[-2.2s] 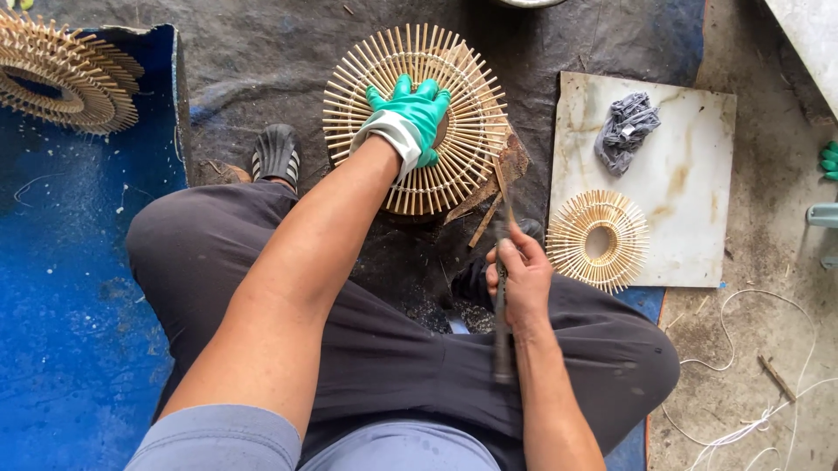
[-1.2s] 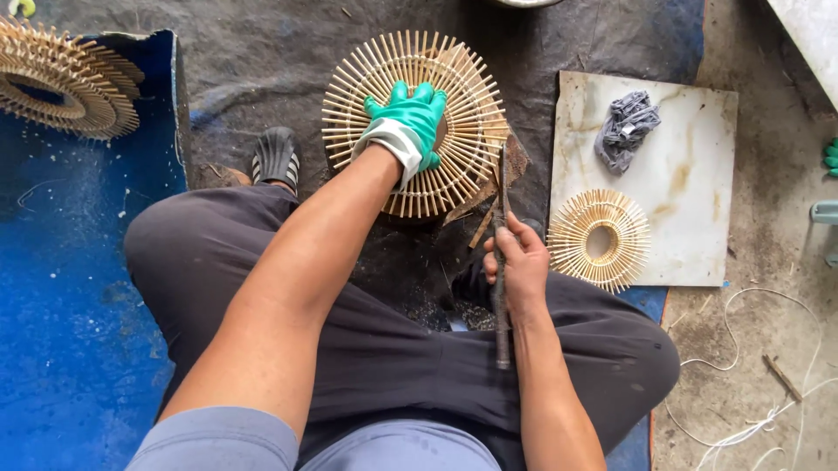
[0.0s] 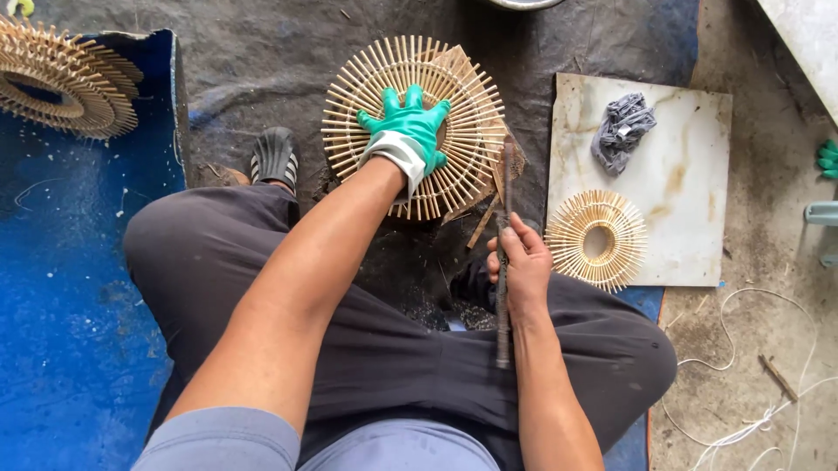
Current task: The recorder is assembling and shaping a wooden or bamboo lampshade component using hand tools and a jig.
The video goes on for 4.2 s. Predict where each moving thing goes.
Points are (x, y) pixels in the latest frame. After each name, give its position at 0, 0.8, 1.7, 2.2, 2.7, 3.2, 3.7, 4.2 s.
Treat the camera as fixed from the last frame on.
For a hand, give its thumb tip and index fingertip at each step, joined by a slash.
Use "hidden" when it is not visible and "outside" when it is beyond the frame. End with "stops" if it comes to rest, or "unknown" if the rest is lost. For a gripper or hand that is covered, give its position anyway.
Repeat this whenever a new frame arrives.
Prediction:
long dark metal knife: (504, 253) (505, 254) (510, 251) (513, 252) (515, 256) (506, 261) (533, 269) (559, 252)
woven bamboo spoked ring: (414, 128) (415, 134) (415, 133) (416, 134) (414, 134) (411, 128) (436, 127) (459, 134)
left hand: (444, 167)/(447, 106) (433, 172)/(445, 105) (434, 173)/(442, 104) (428, 179)/(449, 110) (426, 177)/(447, 108) (436, 168)/(439, 100) (421, 161)/(408, 93) (323, 152)/(280, 79)
right hand: (506, 230)/(509, 212) (509, 230)/(512, 212) (514, 228)/(516, 209) (512, 225)/(514, 206) (514, 231)/(518, 212) (507, 237)/(509, 219) (532, 232)/(538, 214) (564, 244)/(566, 224)

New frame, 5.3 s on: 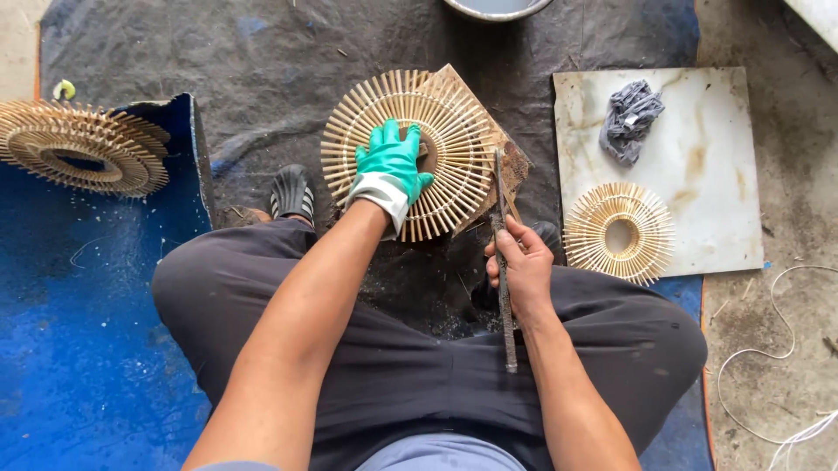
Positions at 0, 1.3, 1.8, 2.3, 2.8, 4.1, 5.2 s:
long dark metal knife: (503, 259) (470, 277) (474, 290) (564, 102) (567, 153) (540, 157) (597, 256)
woven bamboo spoked ring: (407, 154) (415, 183) (467, 201) (569, 177) (640, 238) hidden (696, 313)
woven bamboo spoked ring: (79, 157) (79, 157) (79, 157) (79, 157) hidden (33, 180) (526, 227)
left hand: (430, 183)/(415, 129) (363, 174)/(361, 167) (366, 187)/(371, 177) (415, 178)/(414, 167) (559, 224)/(552, 218) (66, 164)/(21, 192) (417, 248)/(426, 228)
right hand: (502, 232)/(504, 217) (461, 243)/(457, 229) (465, 244)/(458, 232) (560, 163)/(577, 114) (575, 153)/(557, 146) (543, 165)/(540, 180) (590, 239)/(582, 236)

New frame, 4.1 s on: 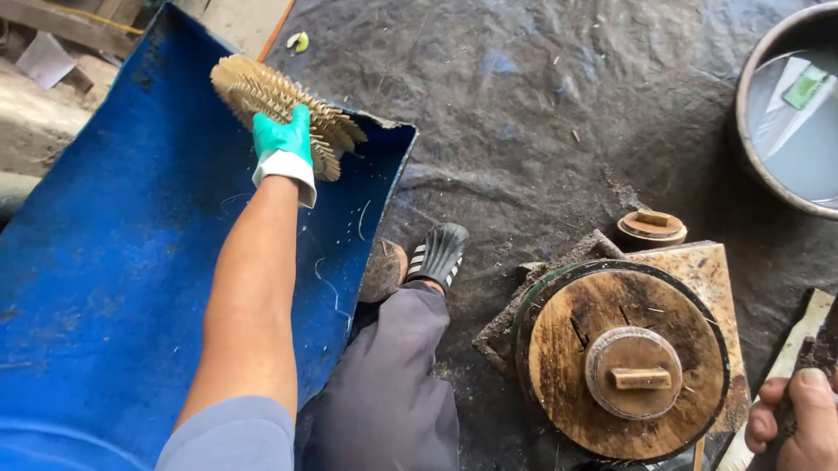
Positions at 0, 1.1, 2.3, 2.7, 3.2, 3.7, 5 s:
long dark metal knife: (812, 366) outside outside outside outside outside outside
woven bamboo spoked ring: (275, 115) outside outside outside outside outside outside
left hand: (303, 109)/(263, 116) (620, 462)/(645, 441) outside outside outside outside outside
right hand: (813, 380)/(791, 392) outside outside outside outside outside outside

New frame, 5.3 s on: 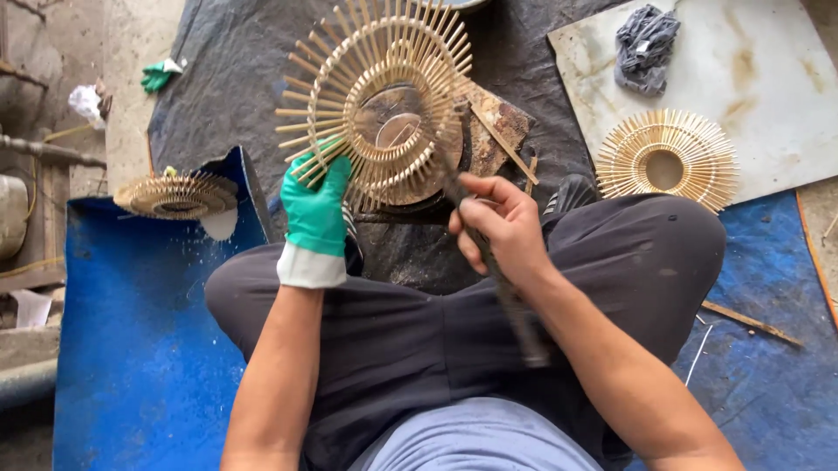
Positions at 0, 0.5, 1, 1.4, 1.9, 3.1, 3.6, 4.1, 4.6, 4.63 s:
long dark metal knife: (478, 229) (480, 236) (474, 236) (468, 233) (476, 244) (469, 250) (459, 243) (484, 232) (478, 248) (475, 245)
left hand: (344, 162)/(334, 144) (344, 162)/(334, 142) (349, 162)/(334, 134) (340, 163)/(325, 142) (331, 163)/(325, 148) (337, 164)/(331, 145) (339, 172)/(312, 150) (331, 165)/(321, 148) stops
right hand: (459, 211)/(448, 185) (459, 212)/(447, 188) (457, 217)/(442, 200) (457, 212)/(440, 195) (455, 220)/(440, 199) (447, 218)/(437, 198) (450, 219)/(431, 202) (469, 209)/(459, 185) (453, 226)/(439, 207) (453, 224)/(440, 204)

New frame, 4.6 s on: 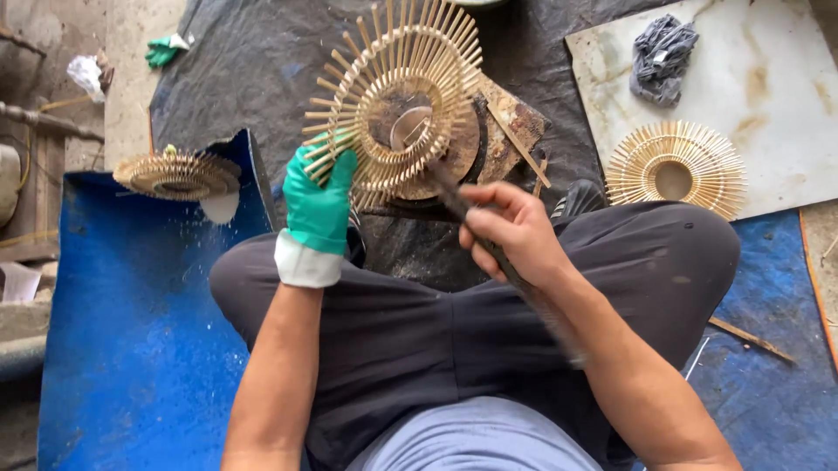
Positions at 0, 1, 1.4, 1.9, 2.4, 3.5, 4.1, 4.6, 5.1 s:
woven bamboo spoked ring: (394, 99) (381, 96) (388, 99) (401, 91) (384, 87) (387, 90) (386, 88) (406, 85) (382, 90)
left hand: (351, 155)/(341, 137) (347, 158)/(338, 138) (345, 160)/(338, 140) (356, 157)/(345, 134) (344, 154)/(337, 134) (348, 152)/(337, 129) (348, 155)/(335, 137) (370, 163)/(349, 131) (348, 156)/(335, 137)

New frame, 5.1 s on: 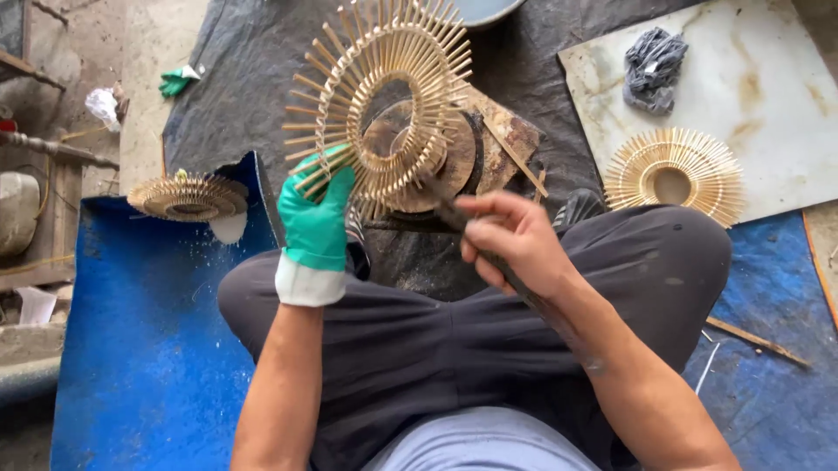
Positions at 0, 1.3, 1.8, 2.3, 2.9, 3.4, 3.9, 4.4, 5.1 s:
long dark metal knife: (495, 255) (483, 247) (489, 252) (480, 243) (478, 248) (489, 233) (501, 244) (475, 248) (480, 240)
woven bamboo spoked ring: (380, 105) (392, 103) (392, 104) (397, 99) (396, 105) (385, 106) (393, 109) (405, 115) (387, 121)
right hand: (470, 225)/(454, 203) (471, 218)/(460, 195) (468, 216)/(458, 194) (468, 220)/(452, 200) (471, 215)/(463, 188) (473, 212)/(465, 189) (475, 214)/(465, 193) (463, 227)/(448, 208) (464, 223)/(454, 202)

